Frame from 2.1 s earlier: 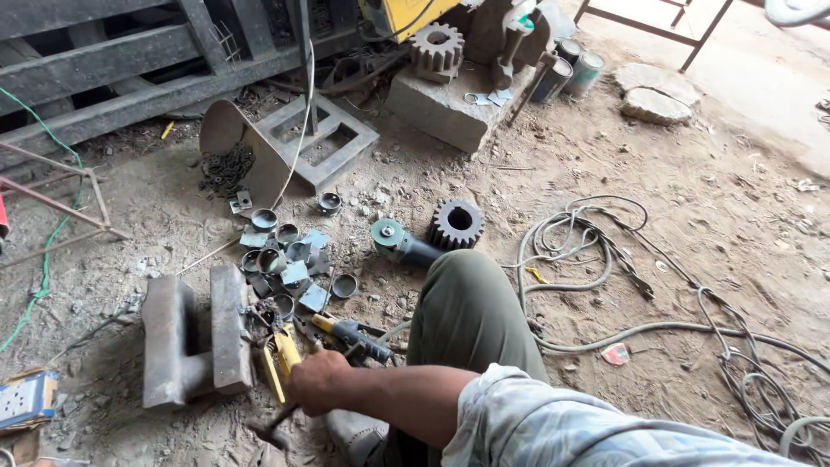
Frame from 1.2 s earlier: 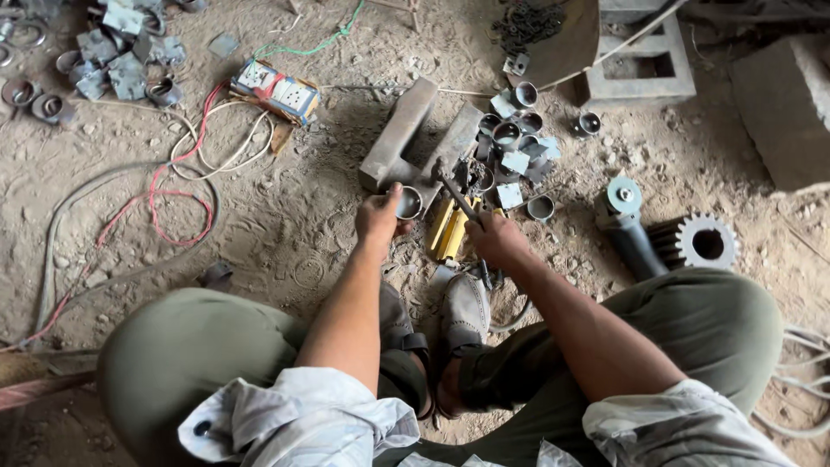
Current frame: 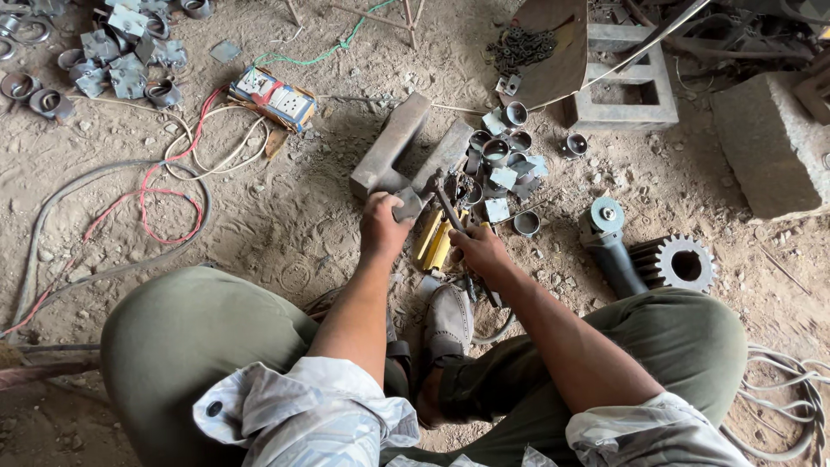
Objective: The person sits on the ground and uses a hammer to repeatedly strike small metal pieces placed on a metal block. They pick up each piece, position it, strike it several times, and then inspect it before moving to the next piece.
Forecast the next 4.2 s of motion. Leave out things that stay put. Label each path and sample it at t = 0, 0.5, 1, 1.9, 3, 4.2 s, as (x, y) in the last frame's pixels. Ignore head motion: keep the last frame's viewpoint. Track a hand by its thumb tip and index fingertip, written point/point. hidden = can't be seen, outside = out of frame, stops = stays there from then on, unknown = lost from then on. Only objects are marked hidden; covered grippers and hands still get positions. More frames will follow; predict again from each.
metal-handled hammer: (455, 222) (458, 223) (464, 208) (471, 172) (454, 212) (469, 215)
left hand: (411, 220)/(401, 206) (406, 214)/(394, 209) (405, 207)/(396, 205) (408, 202)/(406, 214) stops
right hand: (452, 234)/(455, 250) (457, 234)/(458, 253) (463, 222)/(464, 238) (473, 191)/(469, 213) (461, 216)/(462, 239) (475, 225)/(478, 244)

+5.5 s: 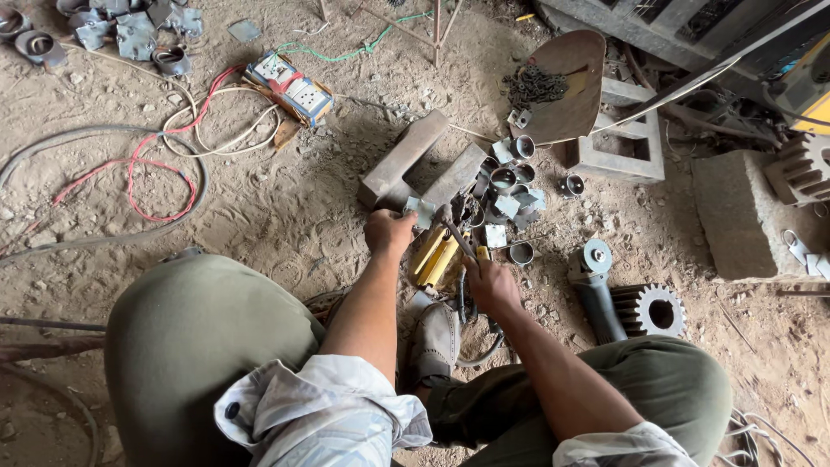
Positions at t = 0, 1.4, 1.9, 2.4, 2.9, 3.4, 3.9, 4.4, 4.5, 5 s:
metal-handled hammer: (462, 243) (484, 227) (487, 203) (467, 213) (478, 214) (465, 239) (460, 237) (459, 224) (465, 219) (451, 232)
right hand: (470, 257)/(472, 284) (475, 242)/(472, 259) (490, 218)/(482, 240) (471, 229)/(465, 244) (476, 231)/(472, 248) (461, 246)/(465, 256) (462, 248)/(462, 257) (460, 234)/(461, 246) (462, 232)/(462, 245) (453, 240)/(456, 251)

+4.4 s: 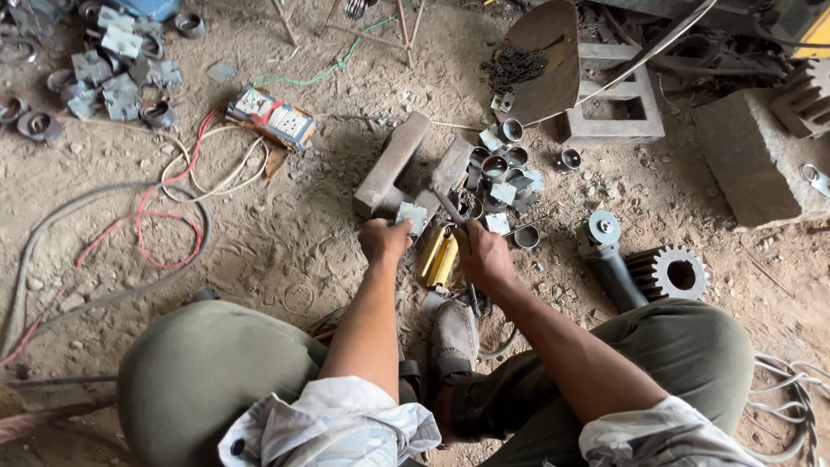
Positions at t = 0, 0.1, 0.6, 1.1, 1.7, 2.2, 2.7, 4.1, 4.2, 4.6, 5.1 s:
left hand: (408, 222)/(402, 229) (409, 223)/(401, 230) (408, 221)/(403, 228) (410, 221)/(401, 196) (403, 217)/(400, 219) (403, 215)/(399, 220) (403, 217)/(397, 223) (405, 217)/(399, 225) (403, 218)/(398, 225) (403, 218)/(397, 227) (405, 219)/(392, 211)

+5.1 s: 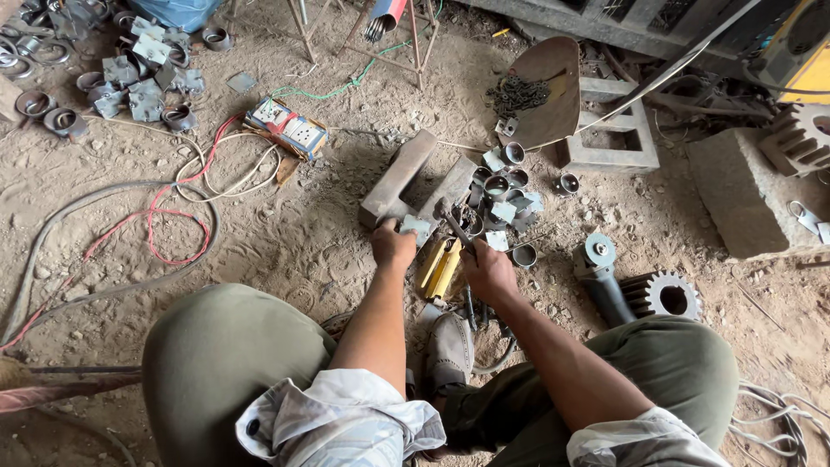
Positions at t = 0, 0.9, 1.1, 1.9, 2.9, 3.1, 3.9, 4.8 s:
left hand: (413, 231)/(401, 222) (416, 234)/(407, 231) (416, 236)/(405, 228) (412, 232)/(407, 240) (410, 230)/(400, 240) (409, 228)/(401, 241) (415, 231)/(401, 224) (407, 221)/(401, 231)
right hand: (464, 251)/(468, 257) (466, 241)/(465, 262) (471, 235)/(470, 260) (470, 226)/(467, 250) (464, 247)/(461, 260) (465, 242)/(466, 261) (463, 255)/(463, 281) (459, 245)/(460, 266)

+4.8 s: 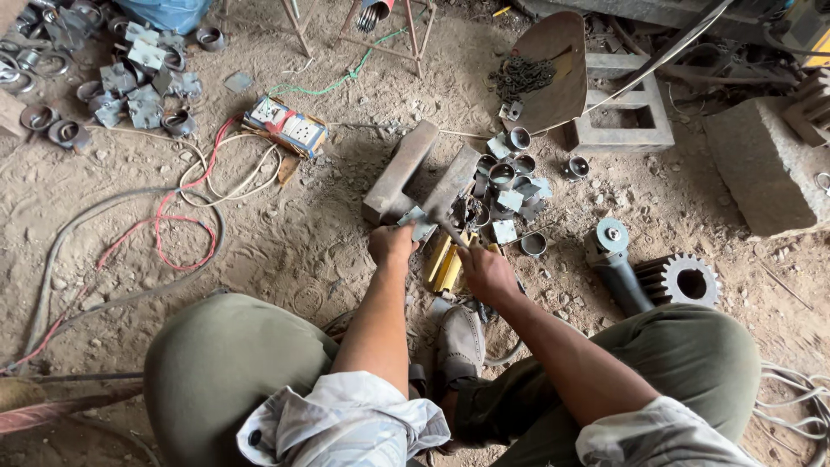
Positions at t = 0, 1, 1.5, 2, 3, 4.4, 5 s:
metal-handled hammer: (458, 240) (468, 234) (463, 245) (460, 244) (459, 242) (459, 331) (459, 331)
metal ring with square plate: (416, 224) (422, 223) (417, 223) (418, 221) (415, 228) (451, 226) (454, 237)
left hand: (411, 220)/(406, 230) (415, 222)/(408, 235) (412, 220)/(406, 232) (414, 223)/(406, 231) (412, 228)/(400, 237) (430, 220)/(441, 226) (438, 236)/(436, 215)
right hand: (465, 241)/(468, 262) (471, 245)/(481, 256) (470, 252)/(476, 260) (468, 256)/(473, 258) (466, 250)/(471, 256) (451, 260)/(466, 208) (449, 260)/(462, 219)

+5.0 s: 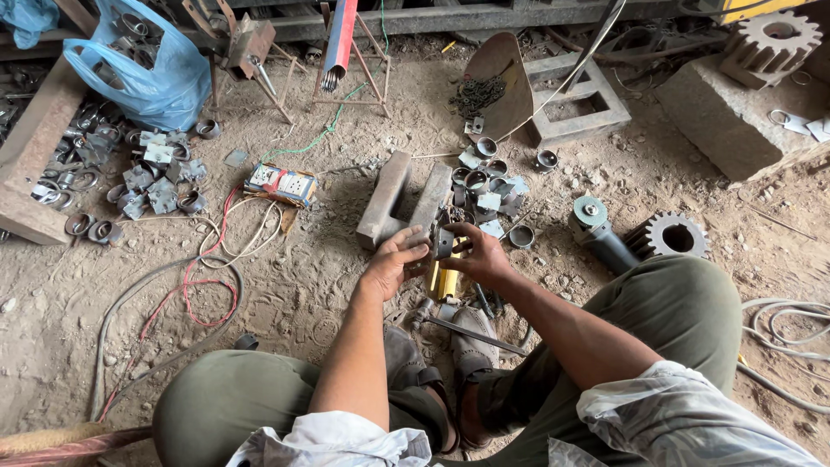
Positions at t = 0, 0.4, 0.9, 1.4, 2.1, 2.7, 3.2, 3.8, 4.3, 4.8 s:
metal ring with square plate: (441, 244) (438, 249) (431, 254) (421, 259) (419, 262) (401, 265) (398, 265) (399, 266) (410, 261) (428, 257)
left hand: (426, 246)/(423, 228) (432, 257)/(431, 233) (417, 253)/(427, 239) (402, 249)/(422, 240) (402, 234)/(421, 245) (396, 228)/(409, 248) (396, 226)/(404, 247) (395, 228)/(404, 246) (390, 232)/(406, 242) (401, 232)/(420, 249)
right hand: (441, 265)/(444, 226) (440, 272)/(444, 232) (436, 277)/(440, 233) (433, 286)/(434, 236) (432, 299)/(431, 248) (433, 308)/(430, 266) (435, 312)/(431, 274) (433, 314)/(430, 278) (433, 310)/(432, 258) (433, 291)/(443, 248)

